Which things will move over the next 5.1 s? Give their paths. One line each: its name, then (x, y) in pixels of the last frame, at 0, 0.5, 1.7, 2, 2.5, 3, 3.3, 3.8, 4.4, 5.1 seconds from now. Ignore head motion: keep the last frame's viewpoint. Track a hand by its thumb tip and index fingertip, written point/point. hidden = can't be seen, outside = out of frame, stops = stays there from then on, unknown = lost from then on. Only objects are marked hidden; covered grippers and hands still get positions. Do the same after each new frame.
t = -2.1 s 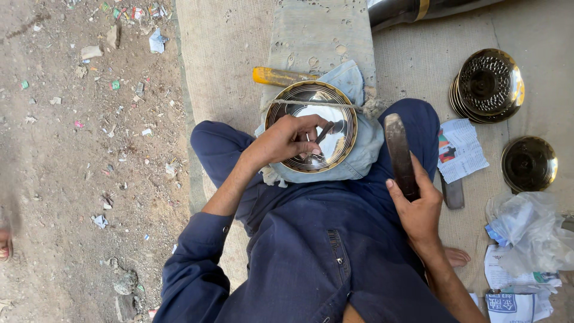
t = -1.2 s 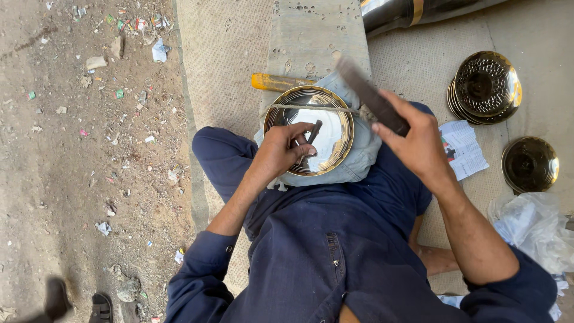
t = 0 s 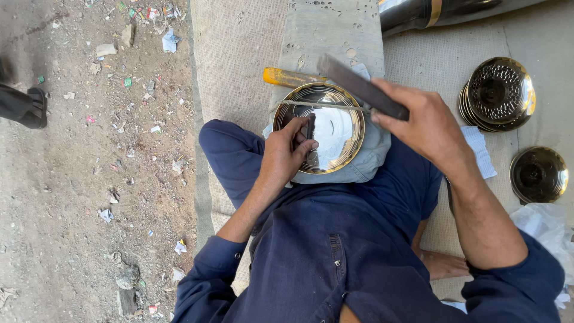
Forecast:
dark wooden mallet stick: (393, 108) (403, 173) (398, 138) (392, 157) (400, 189) (396, 195) (388, 178) (386, 134) (446, 187) (441, 198)
small dark metal chisel: (310, 129) (331, 142) (318, 133) (320, 135) (329, 146) (329, 154) (325, 141) (309, 129) (259, 100) (270, 130)
left hand: (317, 144)/(310, 122) (327, 158)/(338, 137) (319, 152)/(323, 129) (318, 152)/(324, 130) (320, 160)/(342, 142) (321, 164)/(339, 150) (317, 155)/(331, 136) (310, 147)/(309, 124) (271, 101)/(267, 98) (273, 131)/(265, 114)
right hand: (371, 118)/(372, 77) (385, 183)/(393, 149) (381, 145)/(393, 106) (379, 170)/(380, 134) (385, 190)/(407, 163) (383, 195)/(405, 169) (373, 185)/(385, 153) (369, 141)/(379, 100) (434, 174)/(450, 168) (348, 98)/(360, 101)

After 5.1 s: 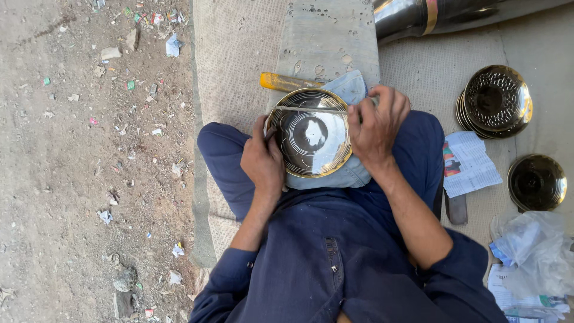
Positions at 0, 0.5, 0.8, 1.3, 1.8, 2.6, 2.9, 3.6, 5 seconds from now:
dark wooden mallet stick: (439, 209) (436, 217) (434, 222) (449, 194) (419, 120) (405, 126) (404, 176) (397, 135) (391, 110)
small dark metal chisel: (269, 134) (272, 145) (236, 152) (290, 137) (290, 152) (319, 141) (332, 152) (319, 139) (305, 134)
left hand: (271, 135)/(265, 117) (276, 142)/(262, 127) (239, 155)/(235, 147) (299, 144)/(293, 132) (306, 150)/(289, 130) (324, 157)/(322, 132) (330, 163)/(345, 139) (323, 156)/(320, 132) (314, 149)/(304, 125)
right hand: (347, 104)/(359, 108) (401, 91)/(391, 94) (436, 168)/(449, 167) (442, 182)/(457, 185) (399, 125)/(410, 86) (385, 145)/(383, 105) (389, 181)/(400, 144) (380, 147)/(381, 108) (360, 124)/(348, 90)

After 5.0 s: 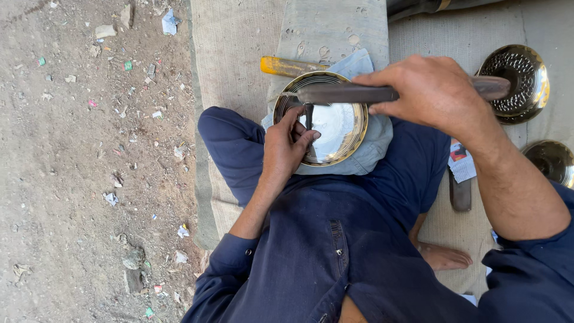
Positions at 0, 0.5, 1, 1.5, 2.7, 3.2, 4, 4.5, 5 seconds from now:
dark wooden mallet stick: (399, 92) (411, 117) (412, 160) (418, 144) (383, 80) (394, 88) (434, 167) (410, 170) (402, 155)
small dark metal chisel: (309, 118) (324, 124) (338, 131) (334, 128) (302, 124) (318, 120) (331, 129) (338, 137) (332, 130)
left hand: (318, 133)/(307, 108) (327, 138)/(328, 111) (335, 147)/(350, 120) (333, 145)/(345, 116) (314, 131)/(296, 112) (326, 137)/(318, 110) (329, 143)/(342, 117) (330, 151)/(350, 129) (325, 144)/(342, 121)
right hand: (366, 107)/(353, 71) (391, 128)/(405, 84) (393, 161)/(409, 129) (395, 153)/(413, 117) (351, 101)/(328, 66) (372, 104)/(363, 61) (411, 168)/(434, 139) (391, 171)/(417, 142) (380, 164)/(396, 133)

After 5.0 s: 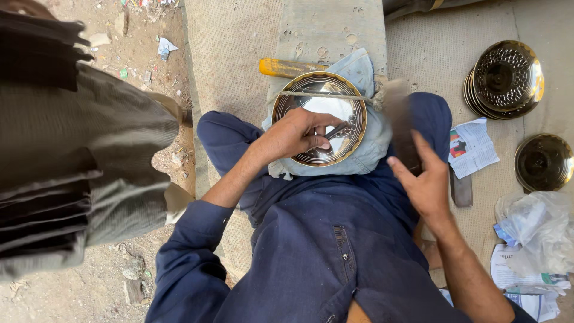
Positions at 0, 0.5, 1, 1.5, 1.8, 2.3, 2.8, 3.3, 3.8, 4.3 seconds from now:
dark wooden mallet stick: (407, 154) (393, 124) (370, 81) (375, 87) (360, 85) (412, 162) (438, 212) (426, 214) (407, 151) (385, 143)
small dark metal chisel: (334, 132) (312, 122) (286, 113) (286, 121) (294, 124) (328, 146) (359, 182) (357, 181) (327, 148) (309, 131)
left hand: (327, 146)/(344, 122) (314, 135)/(313, 110) (299, 125)/(284, 104) (297, 130)/(281, 110) (305, 137)/(292, 115) (330, 162)/(330, 136) (355, 192)/(373, 169) (351, 193)/(370, 170) (328, 164)/(328, 140) (313, 146)/(311, 125)
right hand: (385, 165)/(399, 132) (376, 132)/(377, 92) (350, 98)/(340, 57) (341, 103)/(323, 67) (344, 111)/(327, 72) (394, 171)/(396, 132) (422, 212)/(446, 184) (406, 212)/(423, 187) (387, 168)/(388, 131) (369, 156)/(378, 119)

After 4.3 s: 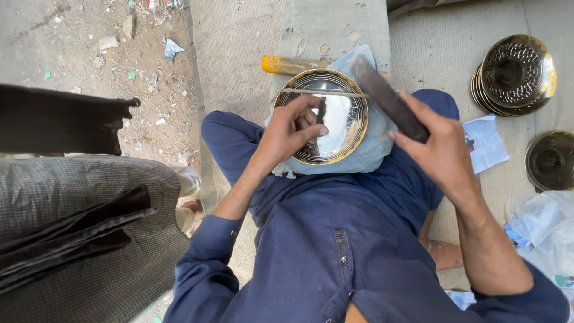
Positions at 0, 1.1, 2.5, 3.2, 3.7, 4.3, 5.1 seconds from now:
dark wooden mallet stick: (409, 124) (411, 179) (391, 181) (350, 118) (328, 102) (340, 147) (329, 172)
small dark metal chisel: (321, 113) (338, 145) (321, 147) (281, 126) (259, 120) (275, 121) (264, 131)
left hand: (325, 130)/(323, 107) (332, 161)/(349, 138) (313, 159)/(330, 142) (284, 142)/(284, 122) (267, 131)/(257, 117) (273, 138)/(283, 114) (257, 140)/(278, 129)
right hand: (389, 140)/(401, 95) (388, 180)/(404, 150) (369, 179)/(388, 156) (332, 138)/(329, 100) (311, 121)/(298, 87) (326, 153)/(336, 119) (323, 179)/(338, 152)

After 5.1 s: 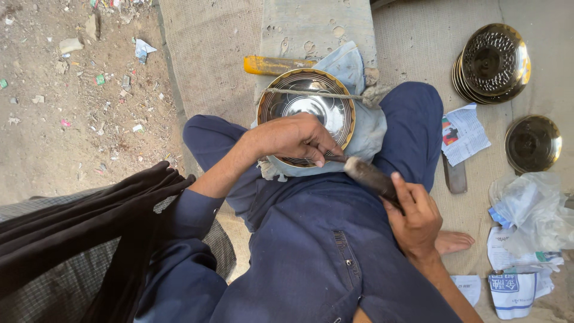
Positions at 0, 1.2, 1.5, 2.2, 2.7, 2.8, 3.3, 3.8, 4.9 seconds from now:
dark wooden mallet stick: (395, 192) (407, 167) (406, 117) (422, 111) (416, 165) (418, 160) (392, 109) (346, 69) (378, 79)
small dark metal chisel: (334, 158) (333, 138) (317, 127) (315, 123) (342, 135) (341, 133) (302, 120) (279, 126) (290, 122)
left hand: (327, 167)/(350, 154) (328, 154)/(339, 129) (321, 144)/(317, 120) (323, 138)/(318, 113) (335, 148)/(352, 122) (335, 147)/(350, 122) (309, 134)/(301, 109) (291, 133)/(275, 121) (303, 132)/(285, 112)
right hand: (385, 199)/(406, 172) (391, 170)/(403, 135) (385, 137)/(384, 93) (399, 125)/(401, 75) (399, 167)/(418, 131) (396, 165)/(414, 130) (371, 122)/(359, 81) (329, 97)/(298, 63) (351, 106)/(323, 70)

